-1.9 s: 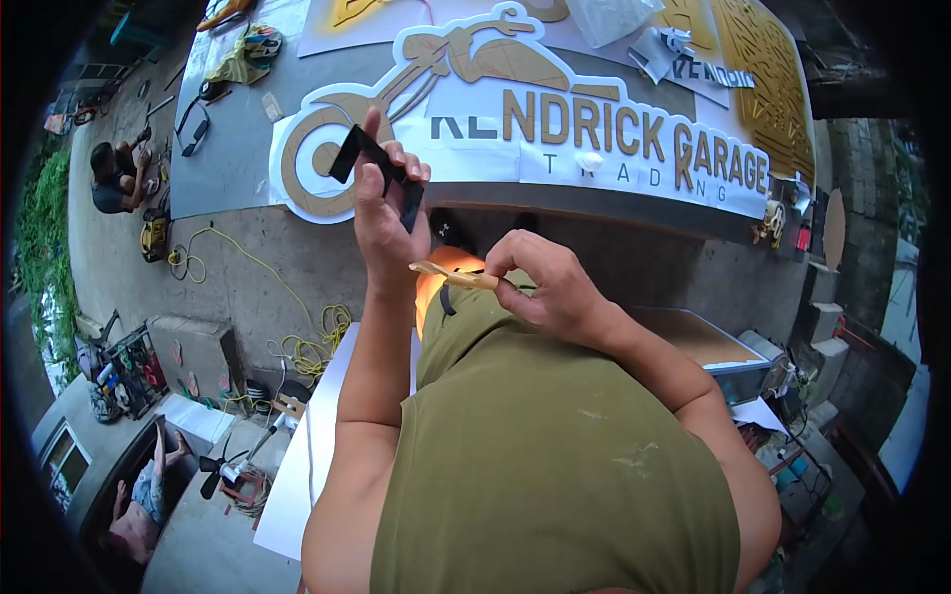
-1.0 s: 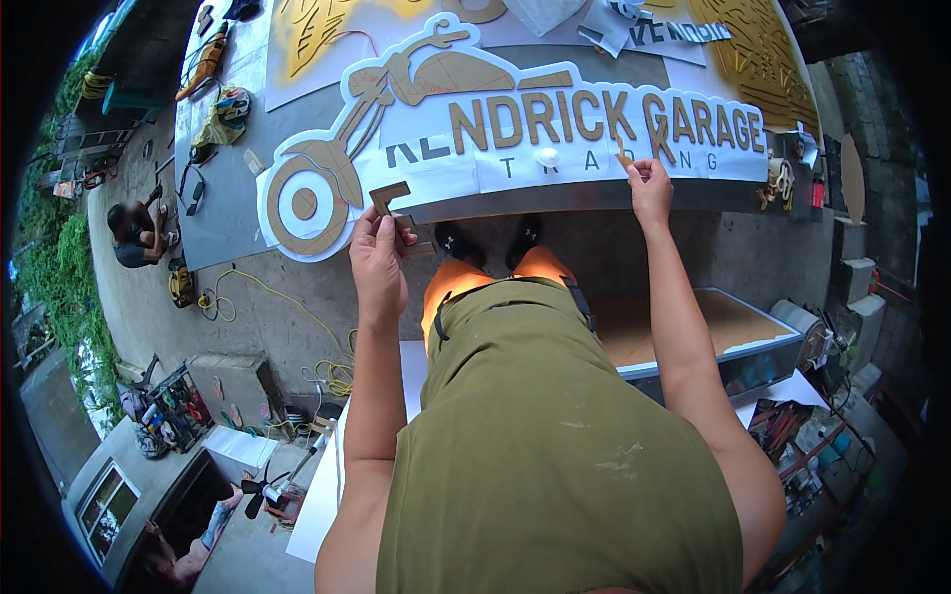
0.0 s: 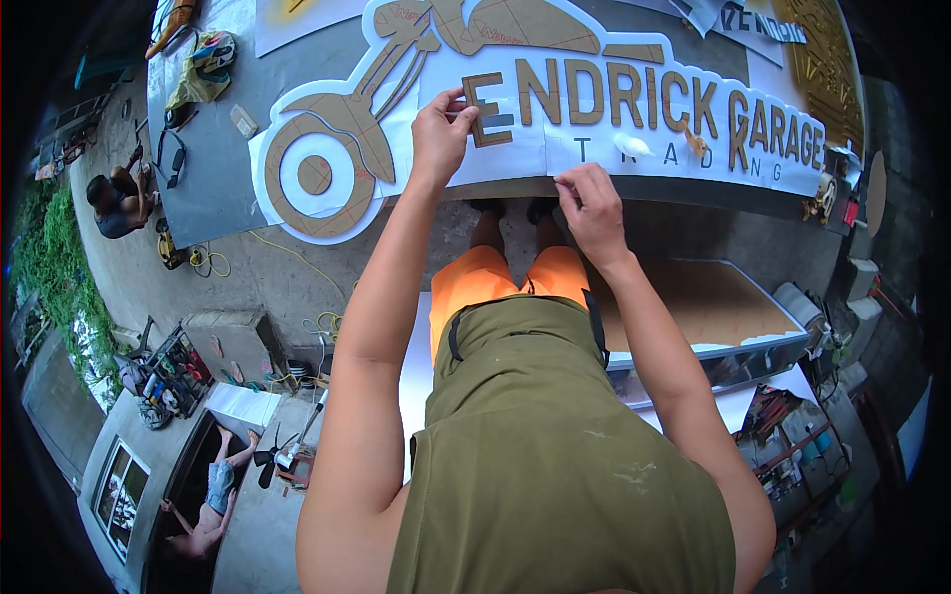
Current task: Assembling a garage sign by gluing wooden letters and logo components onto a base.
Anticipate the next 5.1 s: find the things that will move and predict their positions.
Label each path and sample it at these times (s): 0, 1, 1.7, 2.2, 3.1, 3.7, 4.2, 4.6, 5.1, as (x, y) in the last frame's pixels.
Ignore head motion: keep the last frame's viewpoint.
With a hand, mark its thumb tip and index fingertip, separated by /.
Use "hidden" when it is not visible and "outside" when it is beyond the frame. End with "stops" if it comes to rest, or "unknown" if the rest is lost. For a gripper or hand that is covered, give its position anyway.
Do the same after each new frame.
left hand: (474, 107)/(463, 91) (479, 132)/(472, 128) (478, 131)/(474, 128) (478, 130)/(473, 126) (478, 130)/(474, 128) (477, 128)/(474, 125) (476, 127)/(472, 122) (477, 127)/(476, 101) (479, 119)/(478, 97)
right hand: (562, 186)/(566, 181) (519, 133)/(520, 121) stops

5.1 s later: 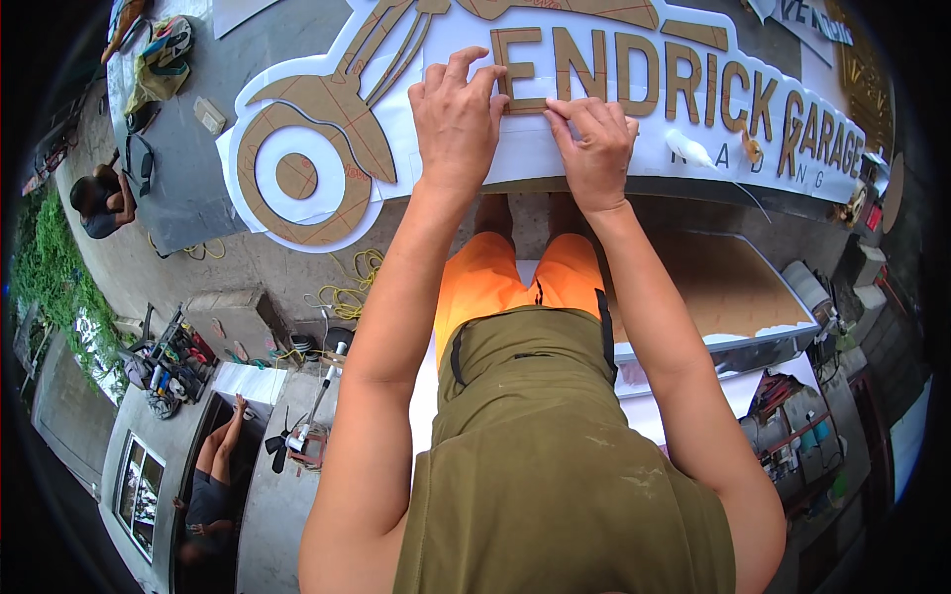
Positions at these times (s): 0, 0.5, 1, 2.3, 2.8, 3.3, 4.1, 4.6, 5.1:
white glue bottle with long nozzle: (688, 148) (688, 148) (691, 153) (677, 7) outside outside outside outside outside
left hand: (501, 98)/(501, 71) (497, 96)/(512, 50) (485, 90)/(513, 44) (486, 104)/(520, 44) (484, 105)/(520, 45) (483, 108)/(520, 45) (494, 103)/(517, 47) stops
right hand: (550, 116)/(553, 105) (571, 145)/(578, 126) (680, 162)/(716, 154) (688, 19)/outside (661, 10)/outside (657, 4)/outside outside (671, 2)/outside (689, 9)/outside

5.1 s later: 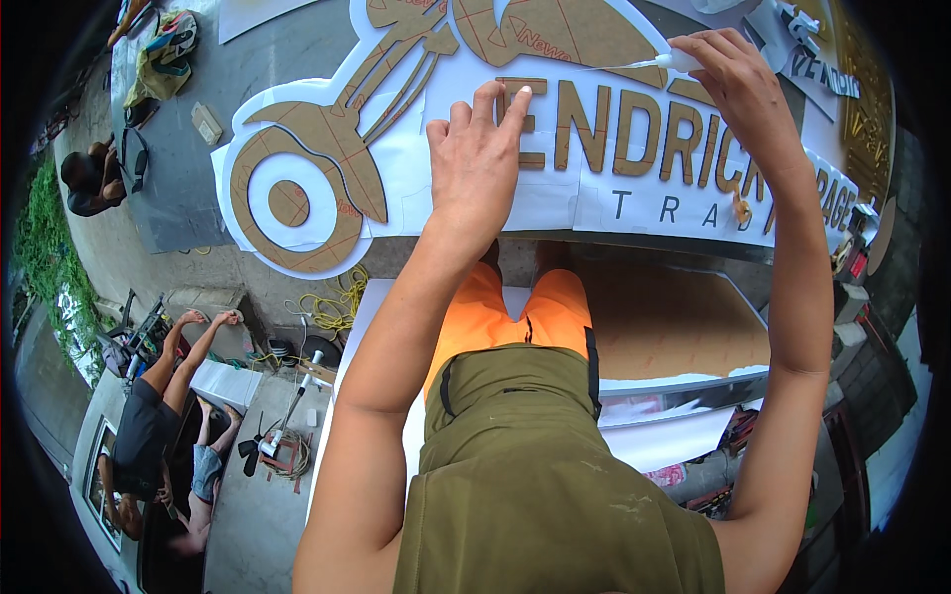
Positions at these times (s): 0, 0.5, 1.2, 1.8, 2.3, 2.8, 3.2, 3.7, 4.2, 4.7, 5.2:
white glue bottle with long nozzle: (682, 61) (724, 94) (685, 226) (672, 249) stops
left hand: (491, 150)/(520, 95) (493, 146)/(523, 91) (518, 145)/(523, 89) (516, 139)/(522, 82) (540, 122)/(543, 77) (542, 110)/(540, 70) (542, 113)/(542, 76) (514, 124)/(521, 77) (472, 142)/(476, 116) (494, 149)/(494, 130) (488, 176)/(492, 154)
right hand: (700, 69)/(679, 40) (724, 106)/(715, 73) (651, 207)/(672, 196) (657, 248)/(685, 232) (672, 270)/(692, 253) (670, 272)/(688, 254) (664, 286)/(677, 269) (651, 298)/(664, 283) stops

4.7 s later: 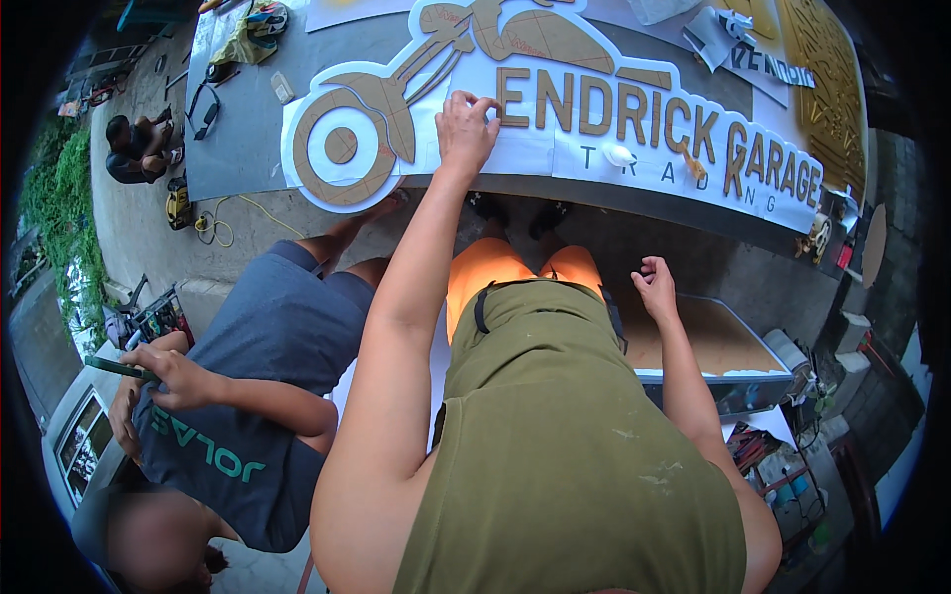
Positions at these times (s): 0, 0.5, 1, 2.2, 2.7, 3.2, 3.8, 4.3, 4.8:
letter K cutout: (734, 172) (734, 172) (734, 172) (734, 172) (734, 172) (738, 166) (737, 159) (612, 198) (293, 282)
tan backing paper scrap: (694, 166) (694, 166) (694, 166) (830, 242) hidden hidden hidden hidden hidden
left hand: (496, 122)/(496, 108) (491, 140)/(494, 124) (476, 220)/(480, 210) (447, 258)/(449, 250) (453, 276)/(453, 267) (472, 279)/(470, 268) (479, 264)/(476, 252) (546, 216)/(483, 125) (339, 213)/(314, 154)
right hand: (634, 274)/(645, 261) (631, 275)/(642, 263) (687, 225)/(690, 225) (813, 230)/(813, 233) (796, 213)/(798, 212) (714, 173)/(736, 167) (739, 160)/(740, 163) (658, 168)/(666, 165) (409, 271)/(362, 263)

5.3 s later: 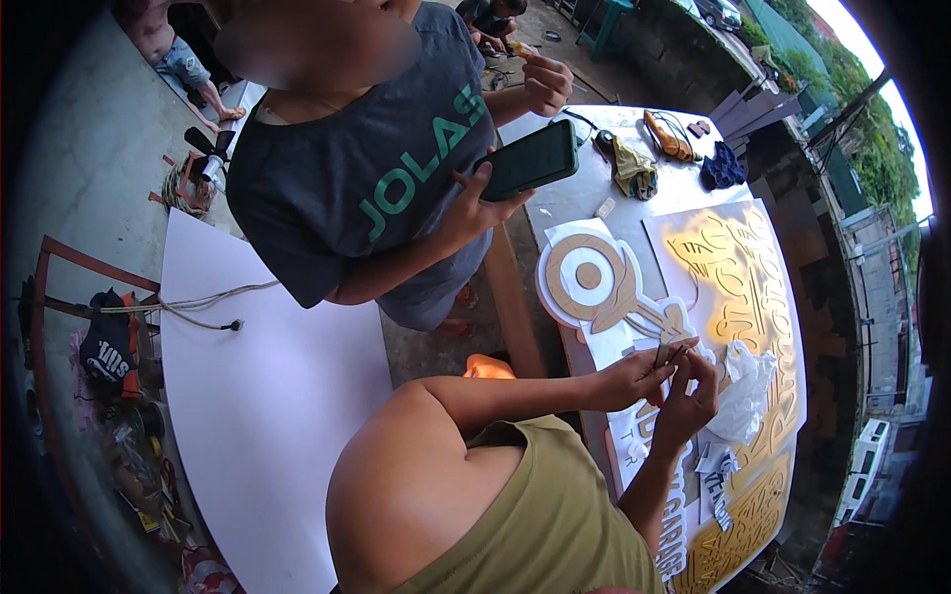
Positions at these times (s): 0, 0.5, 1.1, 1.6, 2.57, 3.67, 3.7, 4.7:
letter K cutout: (673, 353) (670, 390) (652, 394) (649, 397) stops
left hand: (676, 367)/(692, 339) (676, 406)/(700, 370) (672, 414)/(697, 378) (663, 413)/(693, 380) (661, 421)/(694, 392) stops
right hand: (685, 361)/(690, 355) (688, 391)/(696, 388) (684, 401)/(696, 398) (682, 402)/(695, 399) (685, 411)/(699, 410) stops

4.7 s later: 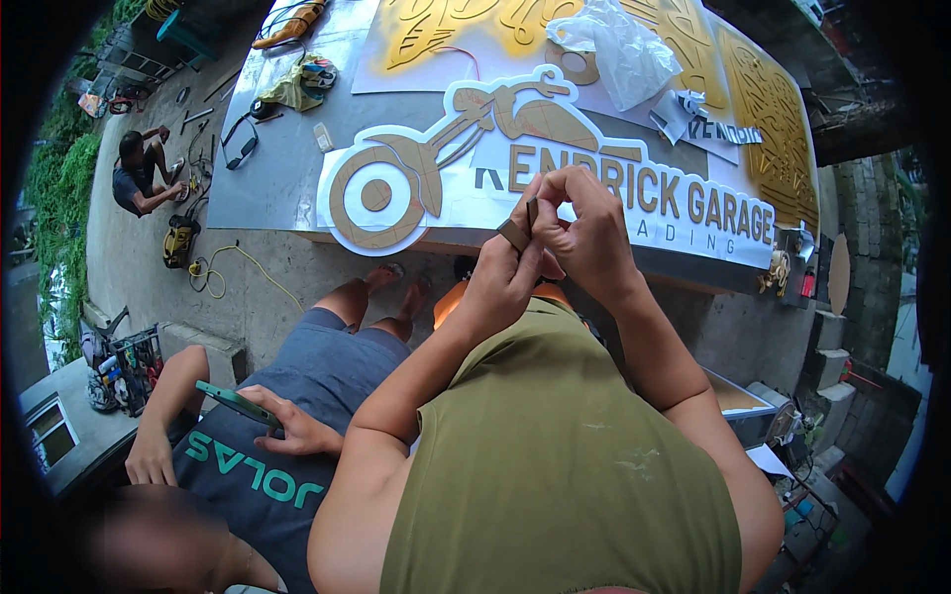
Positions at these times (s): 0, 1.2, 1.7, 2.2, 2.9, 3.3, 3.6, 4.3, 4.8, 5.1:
letter K cutout: (522, 226) (511, 195) (518, 198) (523, 188) (516, 191) (504, 197) (503, 219) (495, 270) (496, 292) (477, 291)
tan backing paper strip: hidden (526, 209) (535, 197) (539, 199) (529, 208) (522, 217) (522, 229) (516, 307) (524, 337) (524, 364)
left hand: (542, 240)/(533, 175) (527, 214)/(517, 163) (531, 223)/(537, 195) (535, 216)/(530, 189) (529, 216)/(521, 176) (527, 215)/(522, 192) (507, 214)/(525, 200) (466, 267)/(523, 255) (446, 281)/(506, 260) (421, 278)/(474, 251)
right hand: (542, 204)/(550, 197) (537, 205)/(541, 205) (543, 193)/(544, 180) (531, 202)/(537, 197) (534, 211)/(538, 207) (531, 217)/(536, 216) (526, 221)/(532, 220) (535, 298)/(534, 301) (543, 335)/(546, 340) (548, 358)/(549, 365)

